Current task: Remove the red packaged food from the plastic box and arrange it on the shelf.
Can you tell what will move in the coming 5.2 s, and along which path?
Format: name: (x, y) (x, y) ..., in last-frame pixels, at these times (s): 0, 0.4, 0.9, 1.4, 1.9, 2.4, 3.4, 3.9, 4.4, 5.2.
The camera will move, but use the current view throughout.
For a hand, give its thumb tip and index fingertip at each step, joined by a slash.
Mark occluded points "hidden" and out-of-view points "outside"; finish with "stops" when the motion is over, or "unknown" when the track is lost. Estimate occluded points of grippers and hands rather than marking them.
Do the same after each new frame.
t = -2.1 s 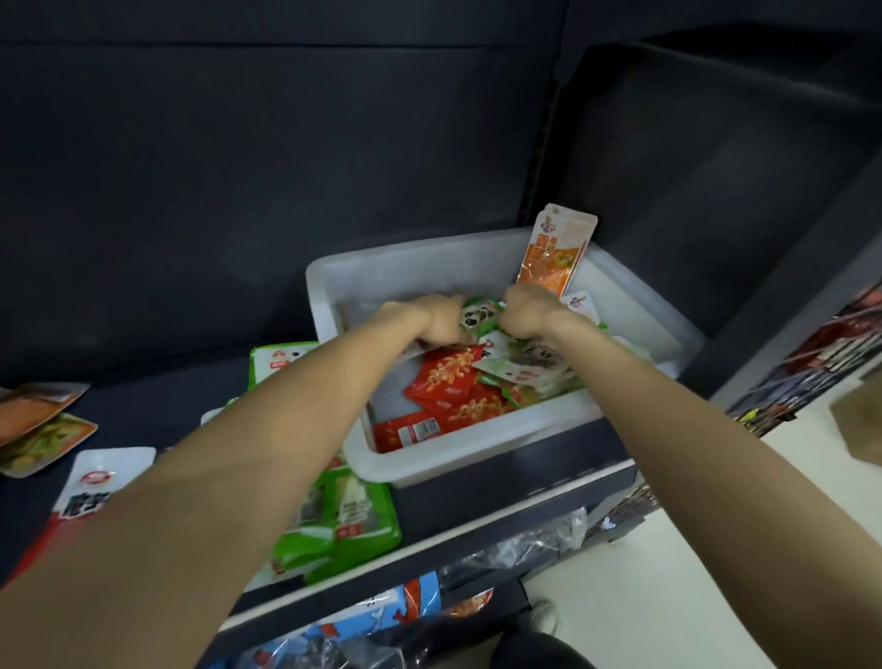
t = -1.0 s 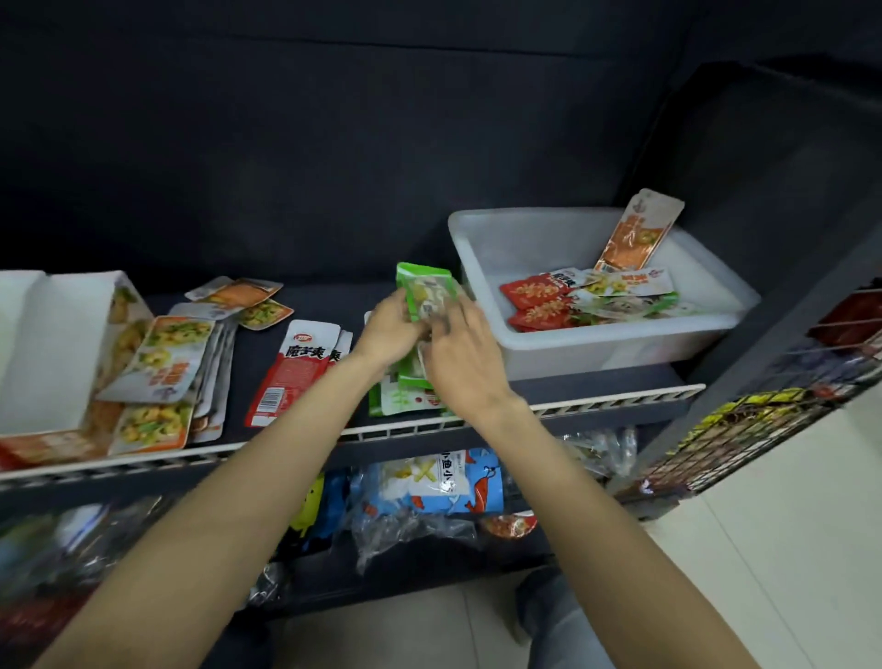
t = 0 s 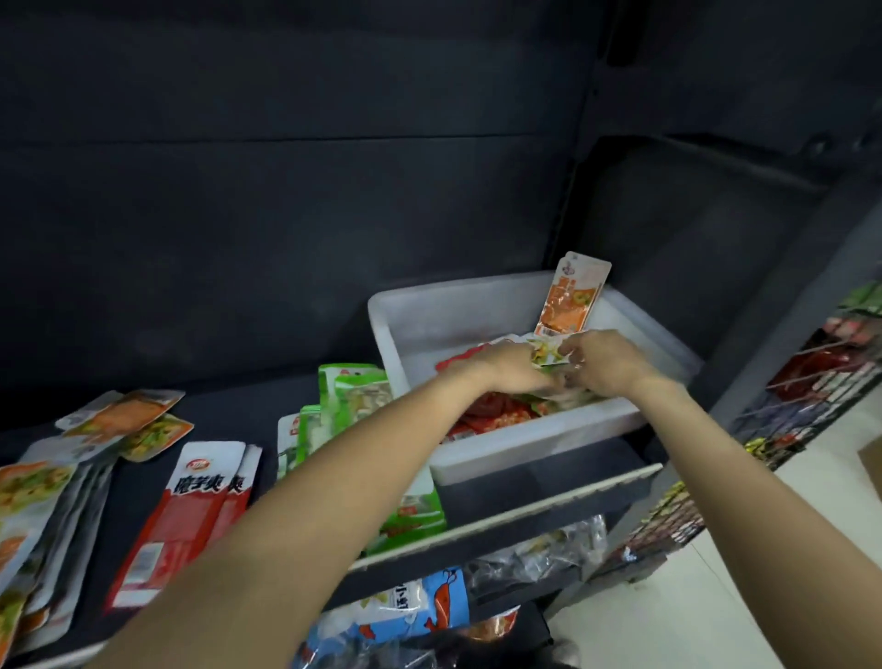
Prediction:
green and clear snack packet: (558, 382) (547, 378) (462, 326) (313, 364) (331, 386) (325, 384) (313, 381) stops
green and clear snack packet: (541, 397) (541, 397) (541, 397) (541, 397) (541, 397) (541, 397) (428, 296) (343, 371) (354, 379) (351, 363)
red and white snack packet: (470, 372) (470, 372) (470, 372) (470, 372) (470, 372) (470, 372) (470, 372) (470, 372) (470, 372) (502, 360)
left hand: (572, 381)/(542, 366) (531, 376)/(527, 350) (403, 279)/(416, 270) (313, 409)/(303, 373) (310, 390)/(314, 383) (386, 331)/(401, 313) (414, 319)/(410, 308) (314, 389)/(327, 394) (335, 371)/(349, 358) (511, 394)/(503, 345)
right hand: (566, 373)/(557, 349) (573, 379)/(556, 352) (491, 350)/(497, 336) (340, 425)/(334, 384) (316, 430)/(335, 387) (510, 332)/(496, 330) (466, 303)/(457, 268) (333, 405)/(333, 394) (370, 375)/(349, 353) (536, 408)/(523, 359)

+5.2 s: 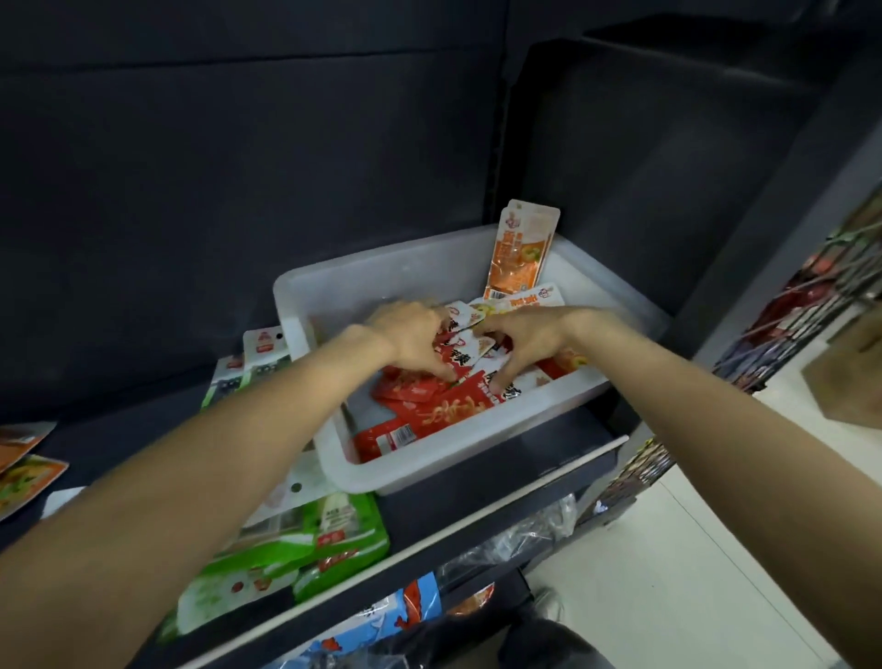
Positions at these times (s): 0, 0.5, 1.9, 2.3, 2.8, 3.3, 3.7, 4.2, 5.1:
red and white snack packet: (448, 335) (437, 325) (80, 559) outside stops
red and white snack packet: (409, 373) (409, 373) (409, 373) (409, 373) (409, 373) (421, 362) (385, 301) (26, 580) (18, 601)
left hand: (460, 374)/(447, 317) (442, 352)/(419, 307) (48, 623)/(12, 561) (43, 477)/(98, 437) (426, 333)/(428, 297) (436, 378)/(415, 322) (402, 295)/(382, 249) (12, 575)/(7, 514) (419, 339)/(418, 304)
right hand: (488, 389)/(471, 330) (444, 331)/(444, 303) (40, 583)/(57, 522) (140, 457)/(118, 452) (448, 392)/(449, 328) (455, 373)/(452, 327) (404, 286)/(411, 272) (61, 556)/(79, 494) (453, 338)/(462, 342)

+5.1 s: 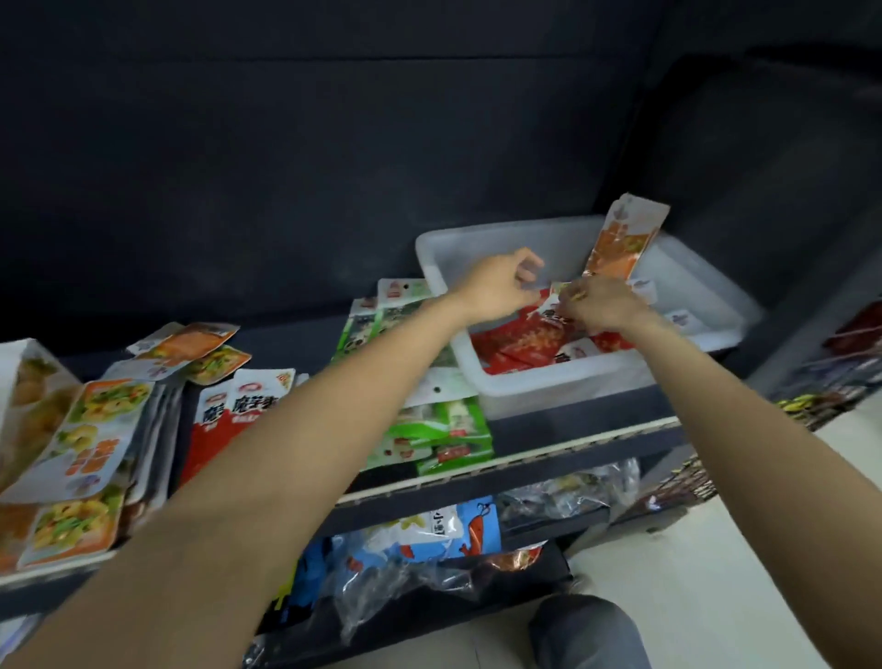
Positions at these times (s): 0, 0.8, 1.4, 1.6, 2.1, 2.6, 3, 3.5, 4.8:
red and white snack packet: (531, 338) (528, 310) (333, 359) (264, 406) (258, 422) stops
red and white snack packet: hidden hidden (510, 340) (510, 340) (510, 340) (510, 340) (531, 295) (369, 325) (202, 429)
left hand: (537, 297)/(537, 270) (544, 354)/(522, 329) (313, 375)/(289, 333) (258, 434)/(239, 394) (264, 388)/(265, 358) (527, 298)/(530, 271) (533, 314)/(521, 264) (353, 321)/(332, 292) (484, 288)/(500, 262)
right hand: (560, 304)/(564, 310) (547, 318)/(554, 293) (360, 363)/(365, 334) (287, 401)/(289, 366) (310, 383)/(306, 372) (530, 308)/(542, 294) (554, 258)/(550, 269) (385, 325)/(406, 265) (535, 272)/(517, 261)

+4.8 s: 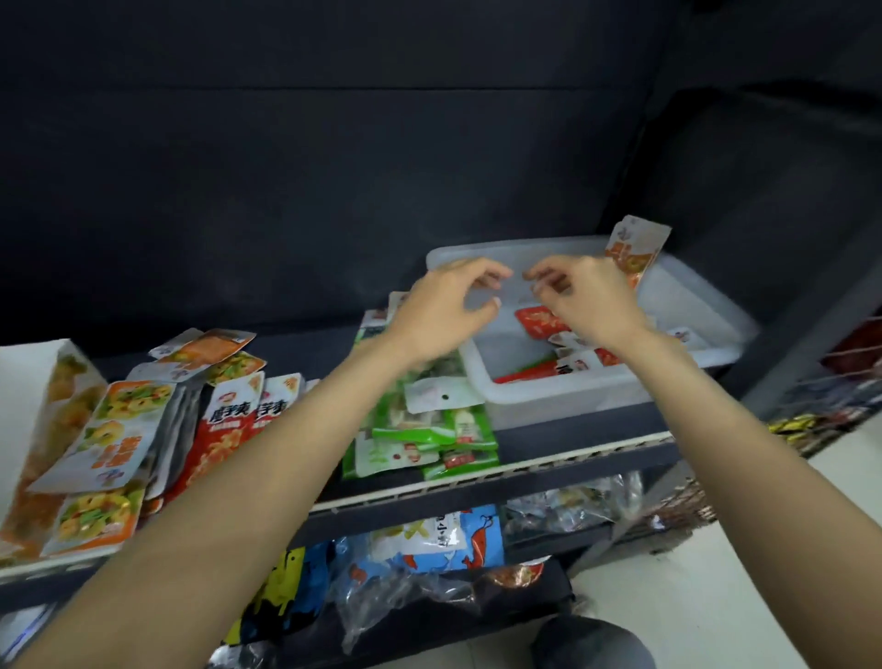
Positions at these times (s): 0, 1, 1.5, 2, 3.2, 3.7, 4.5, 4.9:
red and white snack packet: (546, 324) (521, 261) (272, 385) (283, 428) (284, 405) stops
red and white snack packet: hidden (559, 337) (559, 337) (559, 337) (552, 327) (542, 329) (375, 375) (250, 435)
left hand: (492, 301)/(508, 277) (523, 279)/(507, 243) (287, 401)/(264, 353) (286, 443)/(271, 402) (549, 348)/(539, 297) (544, 355)/(535, 307) (361, 387)/(353, 359) (239, 462)/(216, 418)
right hand: (540, 288)/(524, 277) (546, 273)/(565, 243) (277, 400)/(299, 360) (317, 429)/(311, 416) (568, 335)/(570, 304) (550, 352)/(563, 318) (379, 386)/(397, 347) (261, 440)/(272, 409)

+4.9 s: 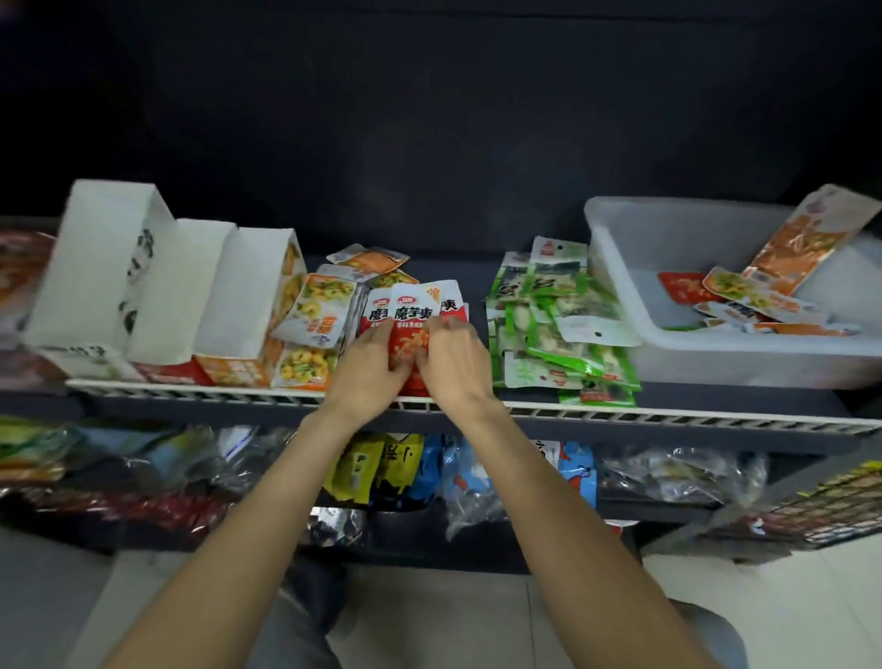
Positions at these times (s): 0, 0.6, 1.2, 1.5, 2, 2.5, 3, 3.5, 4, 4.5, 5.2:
red and white snack packet: (689, 288) (695, 289) (701, 289) (705, 291) (719, 251) (465, 279) (428, 329) (439, 332) (430, 332) stops
orange and white snack packet: (810, 240) (810, 240) (810, 240) (810, 240) (810, 240) (810, 240) (810, 240) (810, 240) (810, 240) (805, 245) (732, 210)
white snack packet with yellow food picture: (763, 297) (755, 287) (747, 280) (753, 275) (725, 290) (695, 307) stops
left hand: (407, 353)/(389, 315) (661, 303)/(699, 280) (703, 303)/(699, 262) (697, 298)/(684, 279) (712, 207)/(713, 221) (438, 267)/(445, 284) (420, 341)/(405, 307) (439, 326)/(433, 291) (737, 239)/(752, 211) (790, 255)/(784, 243) (724, 189)/(718, 186)
right hand: (425, 340)/(434, 316) (682, 300)/(672, 287) (721, 303)/(719, 271) (735, 290)/(740, 269) (787, 210)/(791, 190) (496, 266)/(540, 216) (430, 326)/(452, 314) (456, 315)/(467, 290) (778, 263)/(777, 245) (812, 244)/(846, 226) (735, 217)/(751, 185)

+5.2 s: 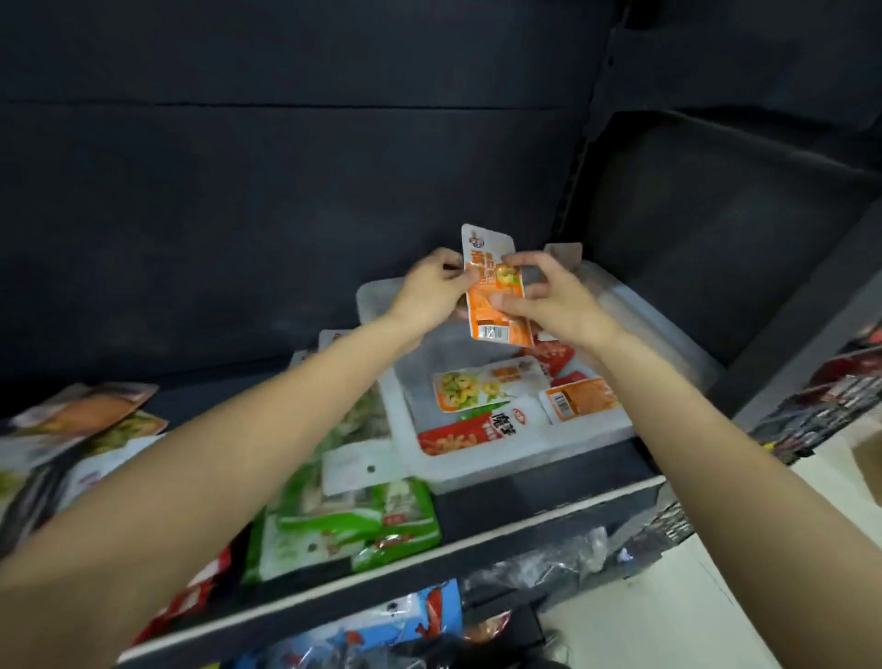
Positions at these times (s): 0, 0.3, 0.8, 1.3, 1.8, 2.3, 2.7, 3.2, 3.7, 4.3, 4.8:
orange and white snack packet: (495, 286) (270, 330) (53, 423) (39, 431) (33, 426) (33, 426) (33, 426) (33, 426) (33, 426) hidden hidden
orange and white snack packet: (562, 258) (562, 258) (562, 258) (562, 258) (562, 258) (562, 258) (558, 293) (509, 267) (195, 371) outside outside
left hand: (477, 270)/(473, 267) (262, 403)/(234, 307) outside/(10, 468) (3, 501)/(1, 449) (37, 421)/(79, 403) (514, 352)/(525, 319) (512, 312)/(509, 289) (503, 285)/(499, 274) (191, 412)/(170, 356) (3, 484)/(11, 443) outside/(2, 502)
right hand: (491, 300)/(501, 262) (274, 359)/(276, 302) (30, 454)/(51, 410) (36, 437)/(46, 434) (154, 373)/(128, 360) (567, 338)/(566, 322) (543, 306)/(560, 299) (518, 276)/(525, 260) (203, 412)/(225, 343) (30, 453)/(21, 442) (17, 460)/(36, 431)

